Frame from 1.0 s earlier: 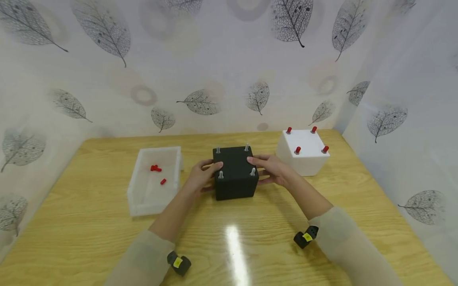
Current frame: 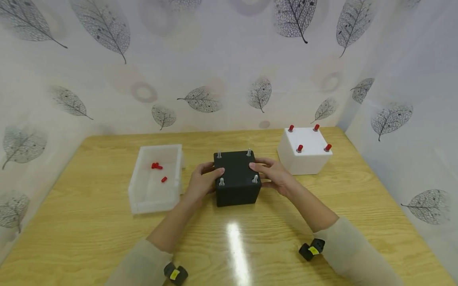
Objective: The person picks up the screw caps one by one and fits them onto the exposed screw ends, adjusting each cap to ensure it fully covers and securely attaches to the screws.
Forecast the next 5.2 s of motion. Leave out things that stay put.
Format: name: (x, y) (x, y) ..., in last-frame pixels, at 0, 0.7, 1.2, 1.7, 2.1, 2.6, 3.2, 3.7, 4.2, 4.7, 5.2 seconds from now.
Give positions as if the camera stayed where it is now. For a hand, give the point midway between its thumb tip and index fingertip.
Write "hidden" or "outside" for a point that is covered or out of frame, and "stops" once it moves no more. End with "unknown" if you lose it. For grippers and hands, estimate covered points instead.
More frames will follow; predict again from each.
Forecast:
black box with four screws: (237, 178) (237, 187) (238, 192) (238, 198) (239, 203) (241, 209) stops
left hand: (218, 165) (218, 174) (218, 180) (218, 186) (219, 191) (219, 197) stops
right hand: (252, 162) (254, 170) (254, 177) (254, 182) (255, 187) (256, 192) (257, 193) (261, 207) (263, 220) (253, 224) (249, 226)

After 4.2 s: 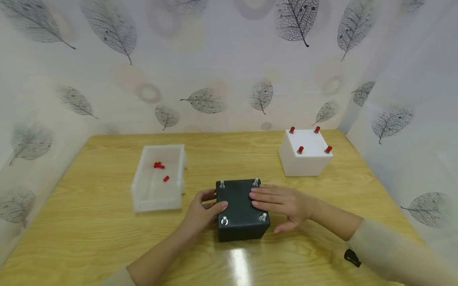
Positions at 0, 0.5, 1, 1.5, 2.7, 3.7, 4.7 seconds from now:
left hand: (221, 196) (221, 195) (222, 196) (221, 196) (215, 189) (177, 172) (163, 177)
right hand: (264, 220) (254, 223) (249, 224) (243, 220) unknown

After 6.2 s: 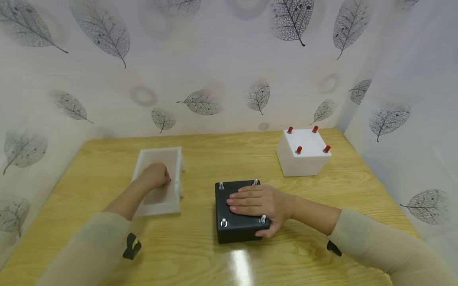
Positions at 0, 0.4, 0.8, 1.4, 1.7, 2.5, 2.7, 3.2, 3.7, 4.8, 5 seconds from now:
red screw cap: hidden hidden (170, 182) (169, 174) (168, 169) (178, 161) (181, 161) (190, 160) (207, 161) (245, 171) (250, 174)

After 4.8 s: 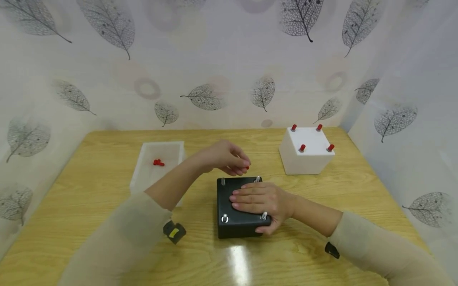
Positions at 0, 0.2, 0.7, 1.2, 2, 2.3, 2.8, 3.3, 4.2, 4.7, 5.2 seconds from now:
red screw cap: (248, 168) (253, 171) (259, 177) stops
left hand: (249, 166) (254, 169) (260, 175) (260, 176) (258, 174) (253, 165) (239, 154) (219, 150) (184, 152) (170, 159) (157, 165)

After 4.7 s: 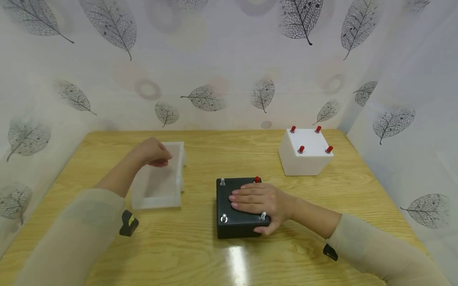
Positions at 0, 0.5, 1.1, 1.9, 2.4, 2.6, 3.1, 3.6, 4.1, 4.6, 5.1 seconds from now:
red screw cap: hidden hidden hidden hidden (173, 177) (173, 175) (174, 165) (171, 159) (174, 161) (190, 168) (204, 180)
left hand: (170, 159) (157, 165) (162, 162) (174, 170) (176, 171) (175, 172) (175, 163) (171, 158) (173, 160) (189, 166) (205, 178)

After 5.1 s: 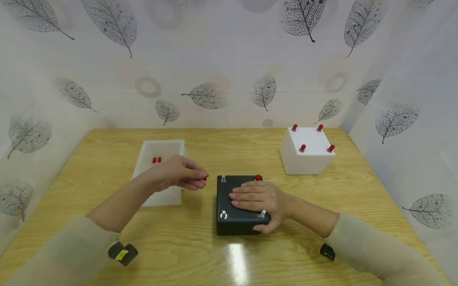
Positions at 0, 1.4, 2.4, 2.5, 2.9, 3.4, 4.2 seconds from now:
red screw cap: (205, 179) (263, 208) stops
left hand: (206, 177) (263, 207) (266, 211) (266, 212) (265, 215) (263, 216) (252, 189)
right hand: (242, 217) (251, 218) (252, 219) (252, 219) (254, 220) (254, 220) (246, 217)

